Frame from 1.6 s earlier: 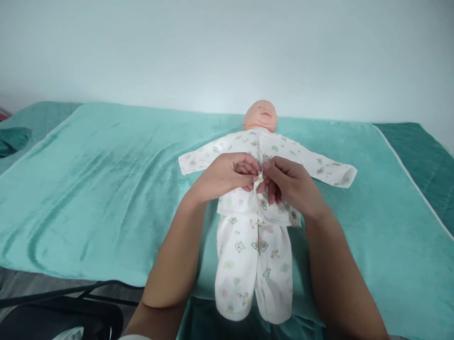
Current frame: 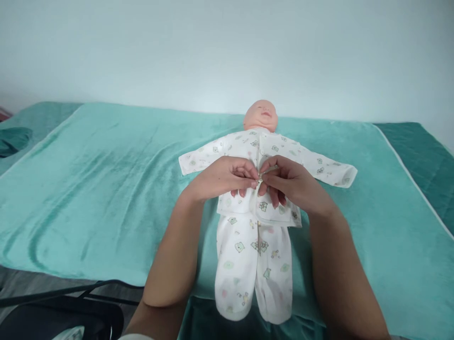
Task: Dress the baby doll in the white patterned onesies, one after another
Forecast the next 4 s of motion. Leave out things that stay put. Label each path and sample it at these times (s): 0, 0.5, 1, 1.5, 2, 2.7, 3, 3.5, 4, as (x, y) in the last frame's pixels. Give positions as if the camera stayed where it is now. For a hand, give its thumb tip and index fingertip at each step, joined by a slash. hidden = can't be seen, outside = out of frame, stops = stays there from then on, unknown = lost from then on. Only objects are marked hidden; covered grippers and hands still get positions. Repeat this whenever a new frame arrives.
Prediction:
left hand: (258, 184)/(256, 183) (257, 176)/(256, 179) (253, 153)/(252, 160) (248, 156)/(264, 154) (246, 157)/(262, 156) (248, 154)/(264, 135) (245, 150)/(255, 137) (192, 172)/(185, 155) (180, 170)/(183, 155)
right hand: (260, 175)/(261, 174) (259, 174)/(260, 175) (276, 157)/(278, 158) (272, 160)/(267, 156) (279, 160)/(264, 160) (265, 153)/(263, 139) (271, 151)/(267, 138) (324, 176)/(330, 166) (341, 180)/(346, 175)

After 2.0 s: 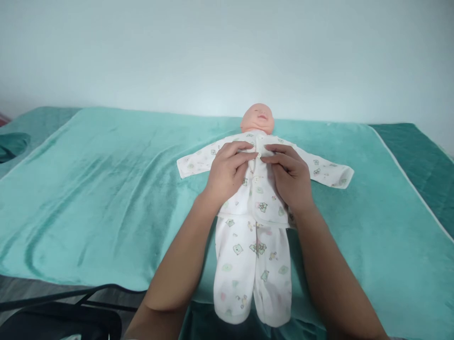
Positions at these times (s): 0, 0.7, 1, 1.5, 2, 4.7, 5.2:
white patterned baby shirt: (257, 177) (257, 177) (257, 177) (257, 173) (257, 171) (265, 192) (257, 182)
white onesie with teal print: outside outside outside outside outside (379, 234) (389, 233)
left hand: (244, 159)/(259, 159) (245, 157)/(261, 137) (242, 153)/(252, 139) (190, 175)/(183, 158) (178, 173)/(182, 158) (232, 223)/(239, 210) (251, 143)/(264, 135)
right hand: (276, 163)/(262, 162) (262, 155)/(260, 141) (268, 153)/(265, 140) (322, 177)/(328, 167) (339, 180)/(344, 176) (385, 240)/(398, 224) (267, 147)/(262, 138)

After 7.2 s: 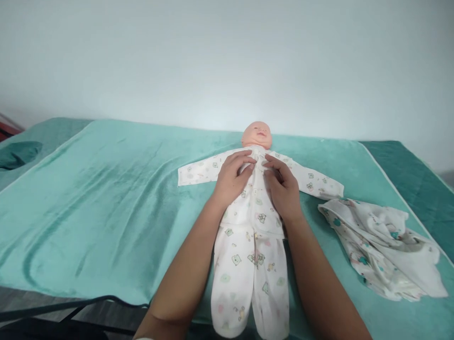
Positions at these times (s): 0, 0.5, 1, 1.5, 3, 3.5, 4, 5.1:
white patterned baby shirt: (255, 191) (255, 187) (256, 187) (257, 187) (257, 187) (254, 197) (290, 184) (288, 212)
left hand: (252, 165)/(258, 163) (255, 169)/(260, 165) (254, 169)/(263, 166) (257, 187)/(255, 187) (255, 193)/(258, 191) (255, 191)/(256, 192) (219, 148)/(220, 154) (231, 158)/(230, 151)
right hand: (269, 171)/(265, 165) (269, 173)/(258, 171) (270, 173)/(264, 170) (269, 179)/(263, 183) (260, 187)/(260, 185) (252, 187)/(260, 188) (308, 161)/(301, 163) (282, 163)/(277, 155)

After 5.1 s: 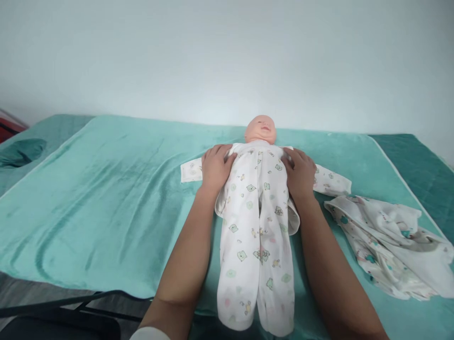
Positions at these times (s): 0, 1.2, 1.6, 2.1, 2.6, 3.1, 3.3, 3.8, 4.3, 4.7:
baby doll: (259, 170) (259, 170) (256, 173) (258, 175) (274, 172) (264, 175) (258, 176) (261, 172) (254, 167) (251, 166)
white patterned baby shirt: (292, 210) (221, 188) (218, 189) (218, 191) (228, 190) (225, 192) (221, 193) (294, 190) (299, 191) (300, 190)
left hand: (233, 154)/(233, 147) (213, 154)/(218, 149) (211, 153)/(213, 151) (212, 153)/(213, 150) (203, 163)/(207, 157) (219, 165)/(218, 151) (210, 165)/(211, 153) (227, 164)/(234, 150) (295, 166)/(293, 165) (292, 167)/(293, 164)
right hand: (286, 159)/(281, 151) (236, 155)/(234, 151) (226, 162)/(228, 151) (223, 163)/(222, 159) (243, 153)/(240, 148) (227, 158)/(221, 148) (256, 144)/(249, 139) (306, 164)/(301, 153) (302, 166)/(300, 160) (307, 164)/(303, 157)

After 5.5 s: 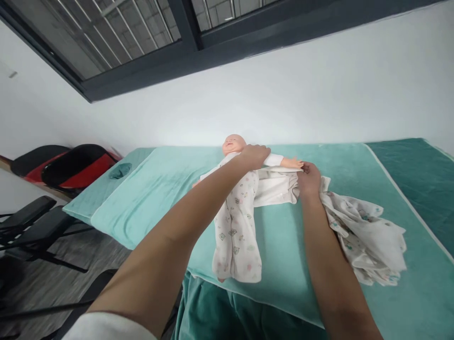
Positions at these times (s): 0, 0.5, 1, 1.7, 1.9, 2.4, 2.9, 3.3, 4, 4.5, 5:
white patterned baby pants: (238, 225) (238, 225) (239, 222) (239, 231) (239, 231) (240, 232) (242, 236) (241, 237) (241, 228) stops
left hand: (258, 163)/(264, 158) (275, 171)/(276, 166) (235, 170)/(234, 165) (237, 178)/(237, 180) (234, 178)/(234, 179) (231, 185)/(233, 183) (229, 201)/(227, 205) (228, 200)/(226, 202) (229, 190)/(229, 188) (231, 192)/(229, 195) (236, 211)/(229, 207)
right hand: (299, 172)/(298, 164) (289, 178)/(285, 165) (253, 172)/(253, 166) (241, 178)/(251, 182) (257, 182)/(261, 193) (254, 191)/(261, 200) (253, 191)/(263, 198) (258, 194)/(264, 204) (250, 202)/(260, 203) (252, 191)/(261, 195) (259, 201)/(260, 200)

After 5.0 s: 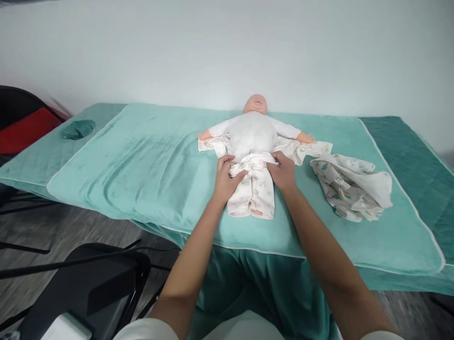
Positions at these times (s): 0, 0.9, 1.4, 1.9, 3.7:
white patterned baby pants: (252, 186) (251, 197) (250, 200) (246, 223) (211, 170)
left hand: (245, 172)/(238, 169) (241, 195)/(236, 195) (250, 213)/(240, 192) (229, 225)/(229, 211) unknown
right hand: (269, 163)/(270, 162) (258, 190)/(266, 184) (252, 215)/(259, 201) (253, 240)/(256, 224) outside/(205, 79)

